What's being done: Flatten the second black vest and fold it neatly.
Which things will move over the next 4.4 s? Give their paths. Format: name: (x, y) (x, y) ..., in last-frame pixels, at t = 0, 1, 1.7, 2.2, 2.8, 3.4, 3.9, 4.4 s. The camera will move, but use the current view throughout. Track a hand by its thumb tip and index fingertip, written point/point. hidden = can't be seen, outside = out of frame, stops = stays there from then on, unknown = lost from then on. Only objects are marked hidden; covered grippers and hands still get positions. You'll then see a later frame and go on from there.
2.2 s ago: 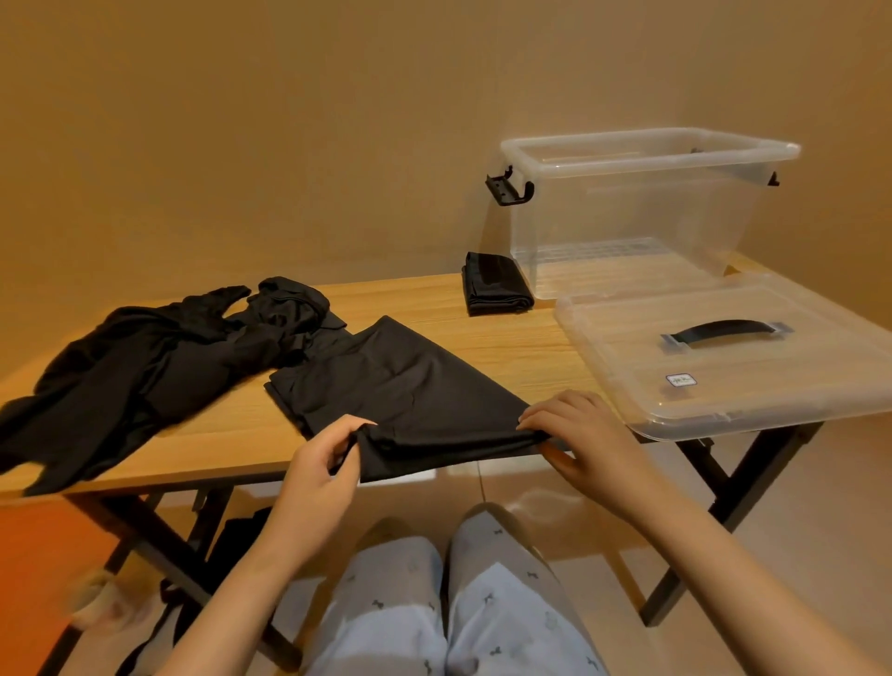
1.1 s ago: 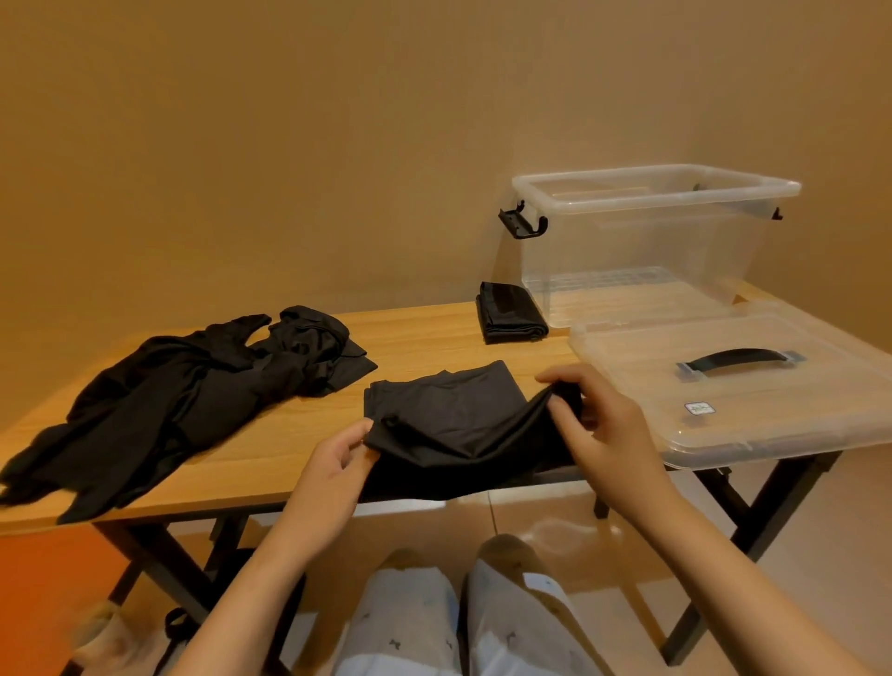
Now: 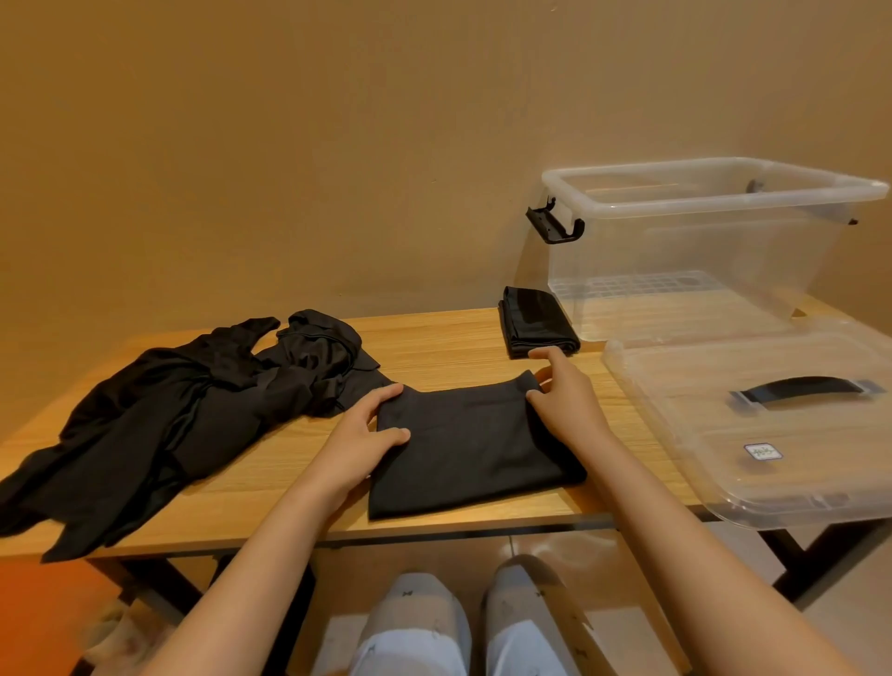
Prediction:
black vest: (468, 446) (464, 456) (485, 463) (506, 470) (518, 446) stops
left hand: (411, 428)/(403, 378) (404, 536)/(442, 479) (396, 533)/(416, 461) (430, 494)/(444, 462) (468, 410)/(458, 394) (521, 427)/(528, 410) (509, 431)/(500, 391) (506, 433)/(507, 396)
right hand: (529, 388)/(531, 347) (486, 528)/(485, 464) (487, 547)/(444, 505) (573, 487)/(536, 484) (581, 428)/(588, 398) (529, 440)/(517, 432) (536, 440)/(553, 401) (537, 441)/(549, 400)

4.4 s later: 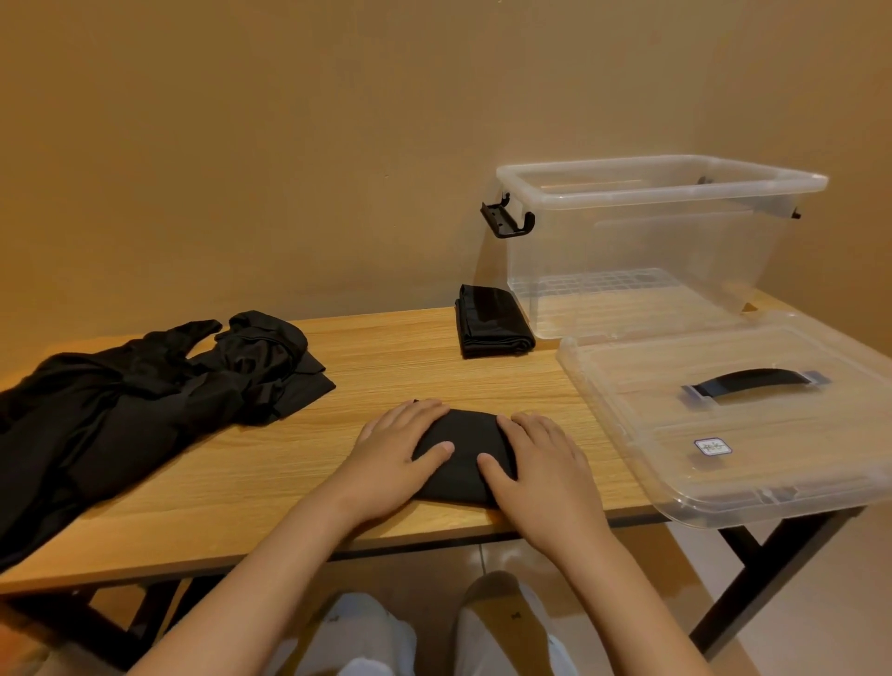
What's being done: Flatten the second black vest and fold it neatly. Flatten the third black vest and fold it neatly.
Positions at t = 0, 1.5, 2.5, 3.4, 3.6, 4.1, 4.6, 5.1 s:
black vest: (464, 454) (496, 310) (480, 302) (483, 300) (484, 305) (464, 301) stops
left hand: (451, 437)/(454, 397) (501, 288)/(496, 270) (440, 324)/(428, 311) (466, 275)/(460, 279) (468, 282)/(461, 284) (362, 324)/(359, 304) (96, 421)/(107, 356) (63, 380)/(73, 343)
right hand: (481, 444)/(497, 400) (519, 319)/(534, 315) (490, 348)/(504, 311) (494, 338)/(494, 321) (496, 337)/(495, 321) (357, 337)/(364, 302) (139, 439)/(176, 373) (76, 391)/(138, 360)

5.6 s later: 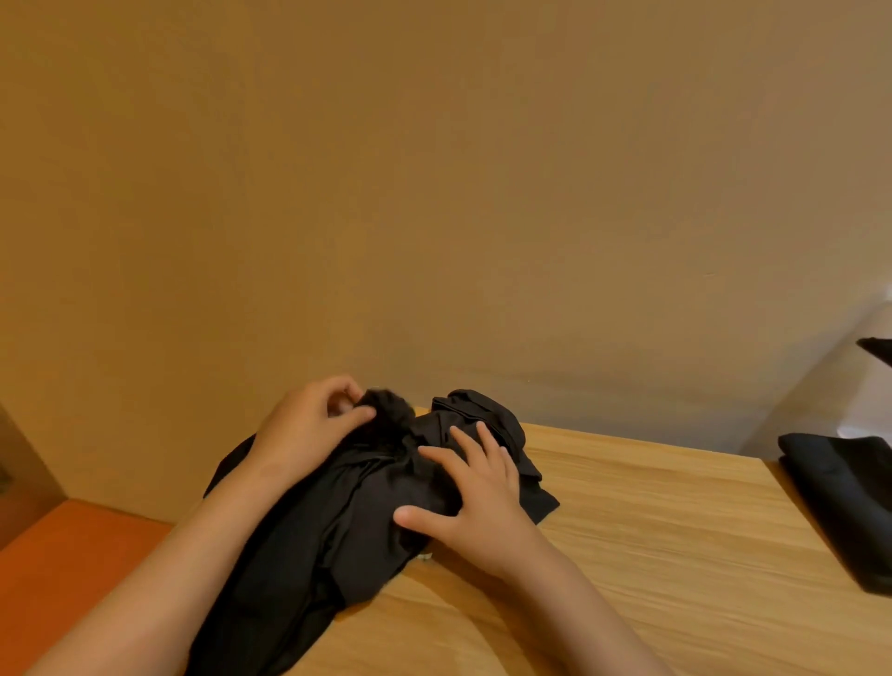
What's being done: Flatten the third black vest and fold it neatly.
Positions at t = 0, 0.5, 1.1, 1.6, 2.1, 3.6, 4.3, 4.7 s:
black vest with XL label: (300, 523) (405, 471) (684, 496) (813, 608) (660, 584) (666, 515) (661, 513) (656, 499)
left hand: (375, 412)/(365, 417) (521, 382)/(530, 358) (637, 449)/(644, 467) (863, 562)/(849, 516) (605, 549)/(562, 481) (689, 367)/(672, 352) (599, 332)/(596, 317) (556, 326)/(552, 305)
right hand: (394, 510)/(413, 440) (529, 377)/(527, 375) outside outside (727, 617)/(722, 548) (758, 368)/(775, 337) (810, 352)/(815, 328) (838, 367)/(861, 322)

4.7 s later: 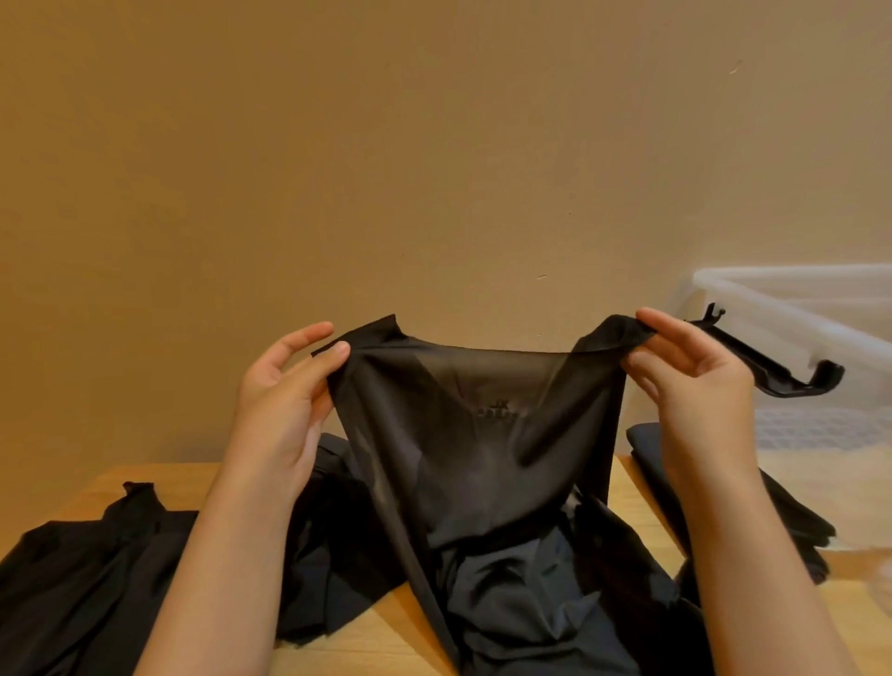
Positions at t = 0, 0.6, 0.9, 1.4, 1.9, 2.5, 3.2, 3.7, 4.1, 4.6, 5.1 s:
black vest with XL label: (509, 523) (528, 562) (521, 564) (516, 567) (495, 542) (466, 513) (477, 534) (489, 539) (482, 535) stops
left hand: (346, 346)/(337, 322) (416, 426)/(407, 430) (501, 395)/(524, 334) (506, 426)/(507, 398) (418, 357)/(444, 373) (235, 330)/(262, 331) (339, 374)/(342, 387) (363, 393)/(348, 387) (388, 374)/(398, 364) (441, 362)/(451, 342) (449, 378)/(450, 366)
right hand: (630, 352)/(639, 304) (536, 359)/(556, 364) (496, 412)/(500, 376) (498, 406)/(499, 377) (517, 382)/(521, 364) (573, 400)/(566, 390) (588, 389)/(569, 370) (602, 394)/(583, 369) (576, 410)/(557, 372) (460, 398)/(447, 418) (492, 379)/(476, 382)

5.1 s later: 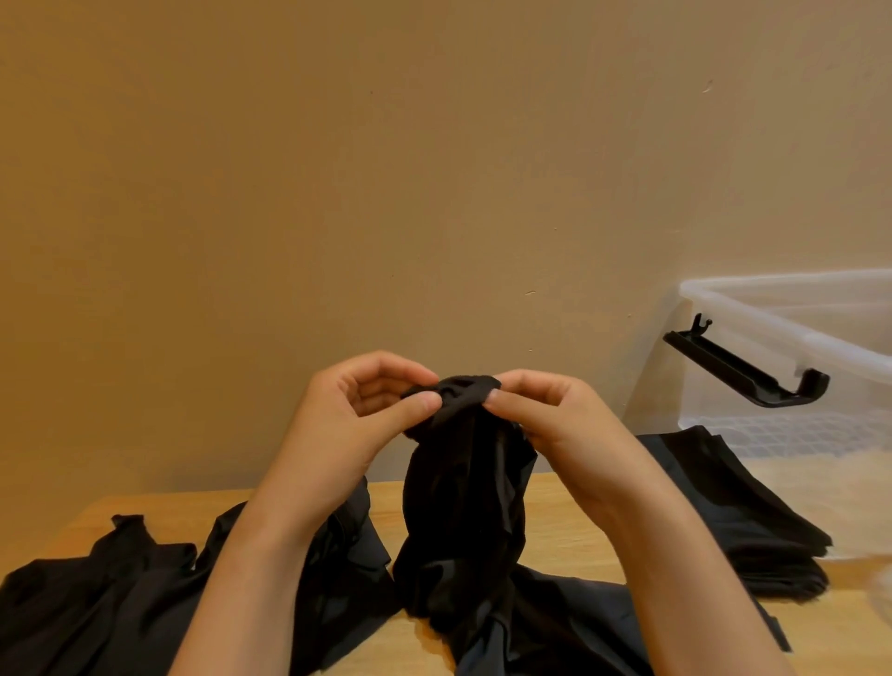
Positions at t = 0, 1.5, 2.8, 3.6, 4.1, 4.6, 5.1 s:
black vest with XL label: (474, 557) (472, 561) (475, 552) (505, 405) (541, 254) (489, 191) (478, 310)
left hand: (438, 402)/(438, 390) (463, 409)/(465, 420) (445, 391)/(456, 386) (296, 110)/(295, 105) unknown
right hand: (481, 401)/(466, 404) (475, 402)/(466, 413) (501, 386)/(496, 352) (742, 25)/(757, 20) unknown

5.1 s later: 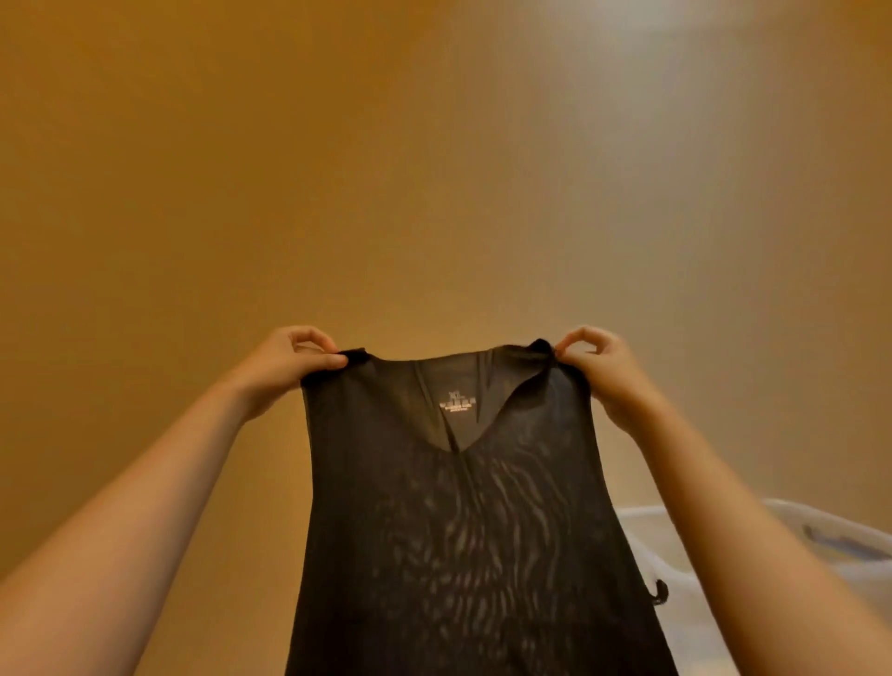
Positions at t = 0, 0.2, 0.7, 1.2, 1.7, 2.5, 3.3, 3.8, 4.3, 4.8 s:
black vest with XL label: (467, 537) (471, 621) outside outside outside outside outside outside outside outside
left hand: (346, 361)/(337, 358) (373, 462)/(365, 462) (383, 578)/(383, 578) (396, 638)/(399, 628) outside outside outside outside outside outside
right hand: (559, 351)/(554, 356) (541, 460)/(518, 464) (531, 576)/(507, 573) (515, 627)/(497, 618) outside outside outside outside outside outside

